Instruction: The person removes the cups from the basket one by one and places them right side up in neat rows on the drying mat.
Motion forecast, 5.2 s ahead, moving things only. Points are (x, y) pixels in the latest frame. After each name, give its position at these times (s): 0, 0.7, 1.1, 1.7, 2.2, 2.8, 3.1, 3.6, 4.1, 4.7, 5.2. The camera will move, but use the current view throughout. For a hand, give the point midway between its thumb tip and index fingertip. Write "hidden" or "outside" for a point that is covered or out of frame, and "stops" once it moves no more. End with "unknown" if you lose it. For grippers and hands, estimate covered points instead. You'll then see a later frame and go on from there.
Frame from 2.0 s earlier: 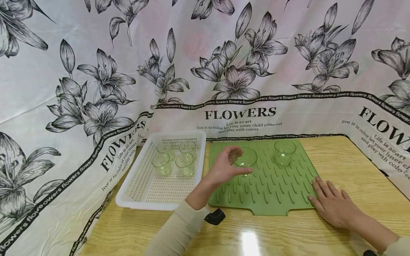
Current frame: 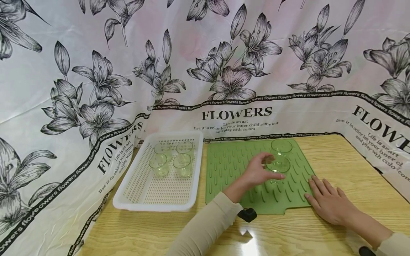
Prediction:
clear green glass cup: (277, 170) (287, 170) (290, 170) stops
left hand: (282, 165) (292, 164) (294, 164) (297, 164) (297, 165) (294, 164) (289, 165) (284, 165) (277, 163) (268, 163) (255, 161)

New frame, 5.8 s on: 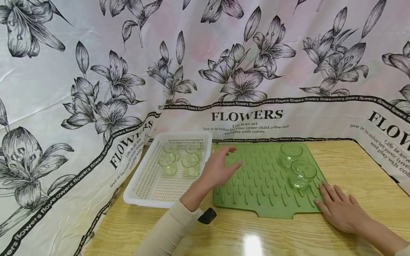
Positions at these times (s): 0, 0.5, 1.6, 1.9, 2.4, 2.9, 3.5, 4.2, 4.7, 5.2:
clear green glass cup: (191, 165) (191, 165) (191, 165) (191, 165) (192, 164) (192, 164) (192, 161) (193, 157) (195, 153) (197, 148)
left hand: (242, 154) (217, 149) (193, 152) (194, 155) (196, 161) (197, 161) (194, 156) (197, 152) (198, 149) (202, 145)

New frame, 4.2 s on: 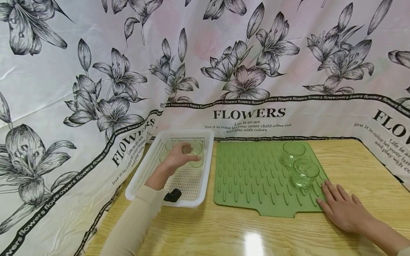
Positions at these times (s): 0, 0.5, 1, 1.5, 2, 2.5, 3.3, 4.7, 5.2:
clear green glass cup: (195, 155) (197, 152) (199, 146) (208, 145) (222, 145) (235, 145) (246, 149) (261, 154) (264, 155)
left hand: (199, 150) (200, 147) (204, 143) (213, 141) (226, 142) (238, 141) (251, 146) (265, 148) (268, 150)

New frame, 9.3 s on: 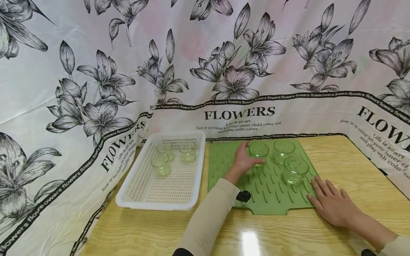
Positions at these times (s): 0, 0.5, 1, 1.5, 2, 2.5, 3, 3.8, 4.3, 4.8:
left hand: (259, 150) (256, 151) (254, 151) (255, 153) (245, 157) (220, 154) (205, 155) (174, 153) (166, 151) (164, 151)

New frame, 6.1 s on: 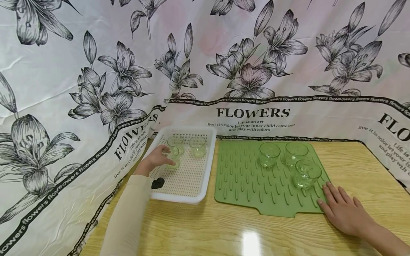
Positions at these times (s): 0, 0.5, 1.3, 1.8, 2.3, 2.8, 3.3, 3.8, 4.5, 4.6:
clear green glass cup: (172, 159) (173, 158) (185, 148) (189, 146) (193, 146) (198, 145) (204, 145) (216, 146) (235, 148) (239, 149)
left hand: (176, 155) (178, 155) (190, 145) (194, 142) (198, 143) (202, 142) (208, 141) (219, 142) (238, 144) (241, 145)

